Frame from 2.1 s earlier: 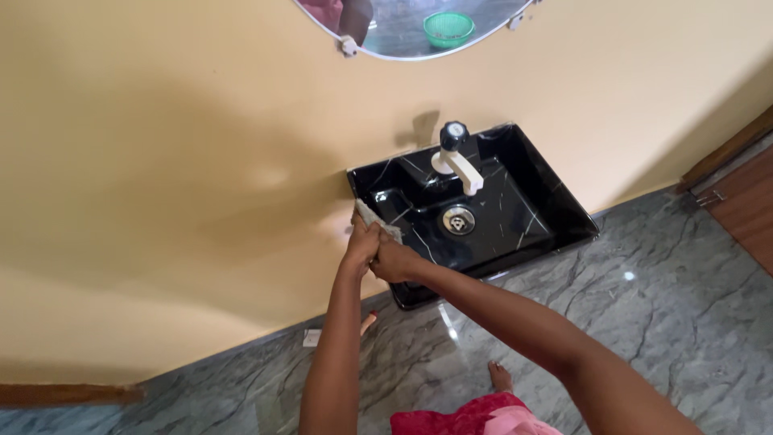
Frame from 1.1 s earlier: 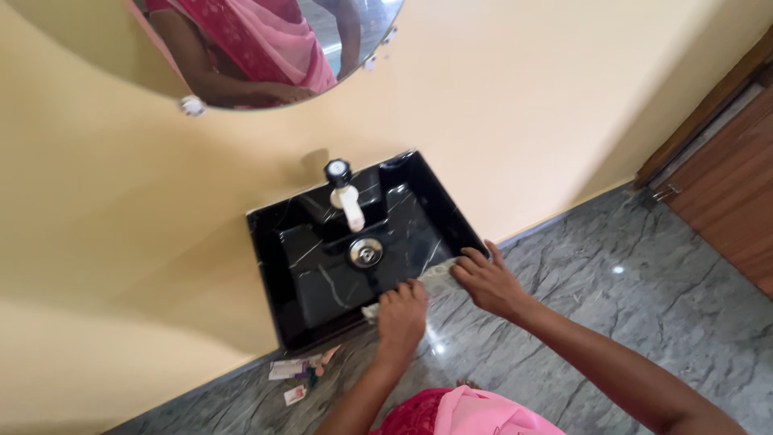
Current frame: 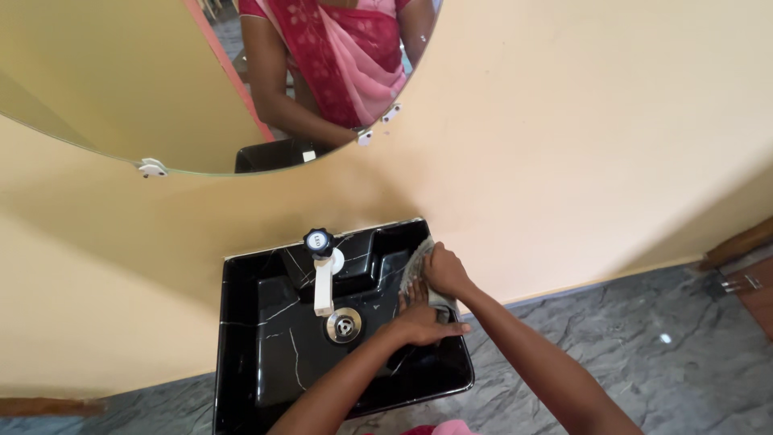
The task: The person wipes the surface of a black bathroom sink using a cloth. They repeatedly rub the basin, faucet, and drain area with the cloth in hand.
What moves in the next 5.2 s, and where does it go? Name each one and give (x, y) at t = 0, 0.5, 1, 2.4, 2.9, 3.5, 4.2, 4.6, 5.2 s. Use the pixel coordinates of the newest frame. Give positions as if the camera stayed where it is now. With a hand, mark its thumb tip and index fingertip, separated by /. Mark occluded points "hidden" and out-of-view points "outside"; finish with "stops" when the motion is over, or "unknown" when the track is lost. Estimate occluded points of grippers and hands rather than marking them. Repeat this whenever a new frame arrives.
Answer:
grey cleaning cloth: (418, 273) (427, 248) (459, 295) (279, 405) (405, 389) (463, 372) outside (223, 371) (265, 311)
left hand: (466, 325)/(438, 297) (459, 280)/(427, 238) (470, 347)/(463, 331) outside/(260, 433) (373, 430)/(400, 408) (439, 412)/(457, 380) outside (200, 369)/(210, 359) (230, 307)/(264, 296)
right hand: (426, 253)/(438, 253) (432, 254)/(417, 250) (469, 327)/(447, 323) (296, 410)/(287, 398) (428, 399)/(420, 374) (479, 379)/(484, 353) outside (226, 409)/(237, 402) (250, 338)/(244, 300)

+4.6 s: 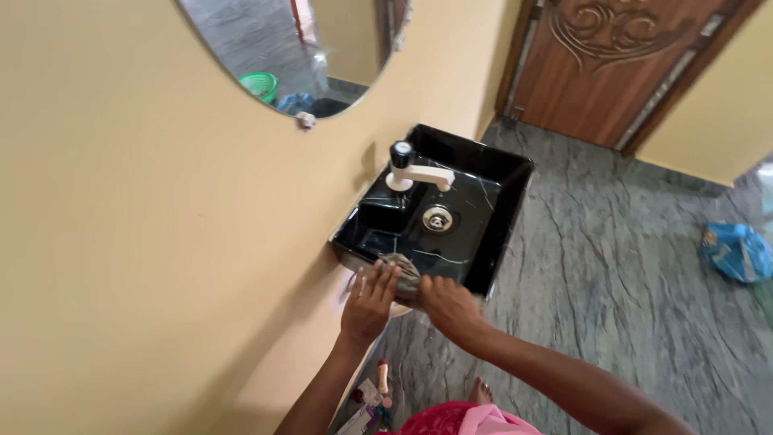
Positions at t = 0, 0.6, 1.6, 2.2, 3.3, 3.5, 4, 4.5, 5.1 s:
grey cleaning cloth: (403, 275) (361, 255) (352, 250) (419, 274) (491, 209) (499, 184) (497, 167) (496, 205) (483, 290)
left hand: (387, 293)/(394, 266) (339, 272)/(340, 261) (349, 258)/(328, 246) (434, 278)/(413, 256) (500, 246)/(488, 218) (507, 222)/(495, 194) (511, 193)/(494, 161) (509, 249)/(510, 206) (510, 338)/(485, 285)
right hand: (429, 296)/(429, 284) (368, 285)/(338, 265) (366, 272)/(377, 264) (443, 307)/(443, 299) (495, 215)/(494, 205) (502, 190)/(499, 183) (514, 161)/(492, 163) (490, 231)/(497, 216) (500, 316)/(498, 309)

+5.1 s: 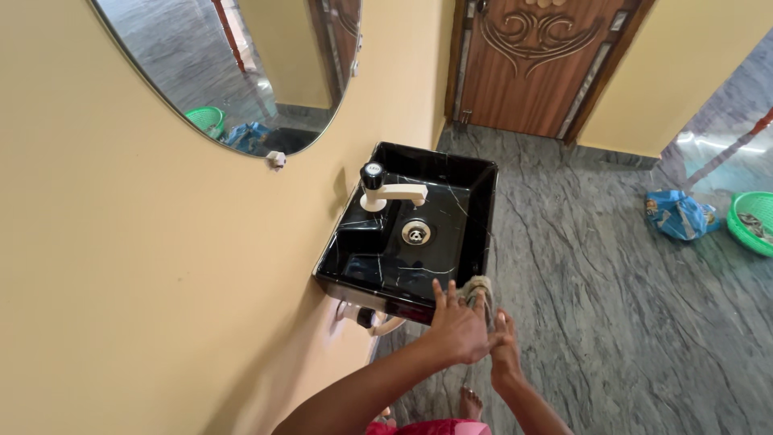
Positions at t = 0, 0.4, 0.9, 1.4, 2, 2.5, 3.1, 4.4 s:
grey cleaning cloth: (476, 292) (478, 254) (478, 177) (474, 167) (471, 241) (472, 273) (475, 193) (474, 288)
left hand: (510, 337)/(479, 288) (515, 281)/(478, 254) (512, 192)/(480, 179) (499, 170)/(485, 165) (494, 274)/(478, 231) (505, 279)/(469, 258) (503, 194)/(476, 184) (507, 317)/(474, 280)
right hand: (494, 316)/(490, 308) (507, 272)/(479, 263) (505, 186)/(480, 183) (478, 170)/(468, 170) (476, 269)/(461, 264) (500, 293)/(491, 279) (496, 200)/(493, 187) (494, 306)/(474, 293)

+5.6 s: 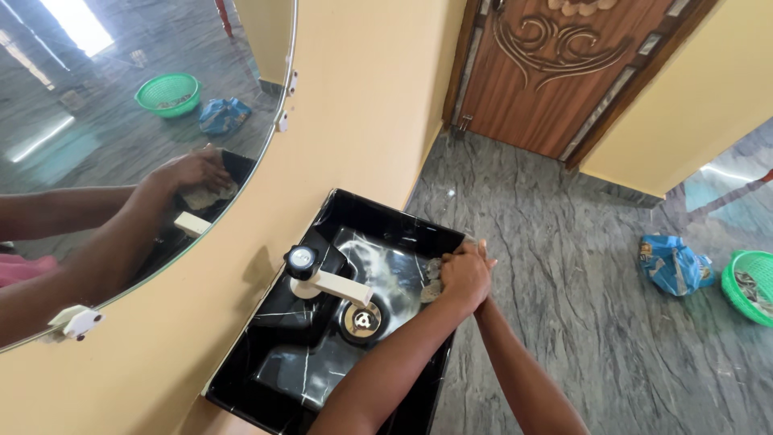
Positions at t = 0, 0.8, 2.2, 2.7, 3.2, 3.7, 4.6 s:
grey cleaning cloth: (436, 275) (422, 394) (457, 269) (451, 295) (422, 419) (291, 418) (294, 390)
left hand: (496, 262)/(459, 254) outside/(420, 393) (504, 281)/(454, 260) (479, 323)/(454, 286) outside/(410, 420) outside outside/(335, 424)
right hand: (479, 255)/(459, 245) (446, 413)/(420, 393) (485, 261)/(458, 250) (461, 306)/(444, 287) (422, 429)/(417, 394) (342, 407)/(358, 359) (340, 427)/(328, 385)

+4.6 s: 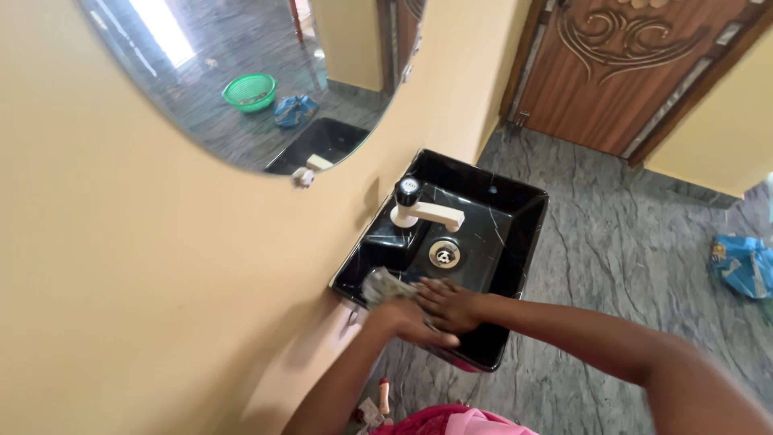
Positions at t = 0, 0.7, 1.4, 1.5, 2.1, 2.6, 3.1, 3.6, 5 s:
grey cleaning cloth: (390, 288) (456, 196) (476, 211) (484, 220) (462, 323) (354, 294) (399, 332) (474, 353) (501, 206)
left hand: (451, 345)/(421, 320) (483, 246)/(451, 209) (518, 237)/(491, 218) (528, 240)/(501, 223) (508, 396)/(480, 356) (391, 349)/(368, 300) (437, 383)/(407, 340) (497, 386)/(493, 354) (557, 212)/(517, 193)
right hand: (427, 319)/(415, 291) (460, 223)/(452, 201) (499, 217)/(488, 203) (513, 217)/(506, 214) (486, 338)/(484, 338) (372, 325)/(370, 292) (420, 365)/(407, 341) (514, 374)/(518, 339) (528, 207)/(509, 206)

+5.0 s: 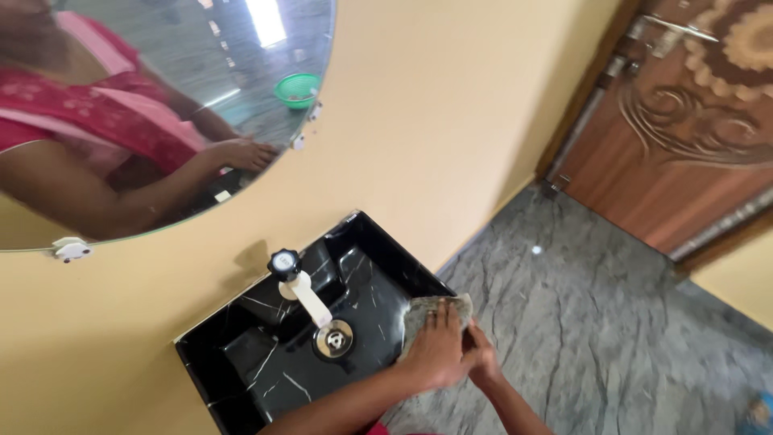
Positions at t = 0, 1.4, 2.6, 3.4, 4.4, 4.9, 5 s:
grey cleaning cloth: (435, 314) (380, 250) (362, 280) (298, 359) (267, 358) (258, 317) (253, 306)
left hand: (478, 352)/(448, 310) (430, 239)/(383, 244) (405, 308)/(368, 286) (336, 369)/(303, 357) (284, 388)/(268, 378) (299, 341)/(266, 317) (291, 332)/(254, 307)
right hand: (476, 323)/(459, 312) (411, 243)/(394, 253) (396, 306)/(377, 281) (350, 378)/(325, 348) (302, 379)/(274, 365) (291, 329)/(260, 313) (283, 327)/(252, 308)

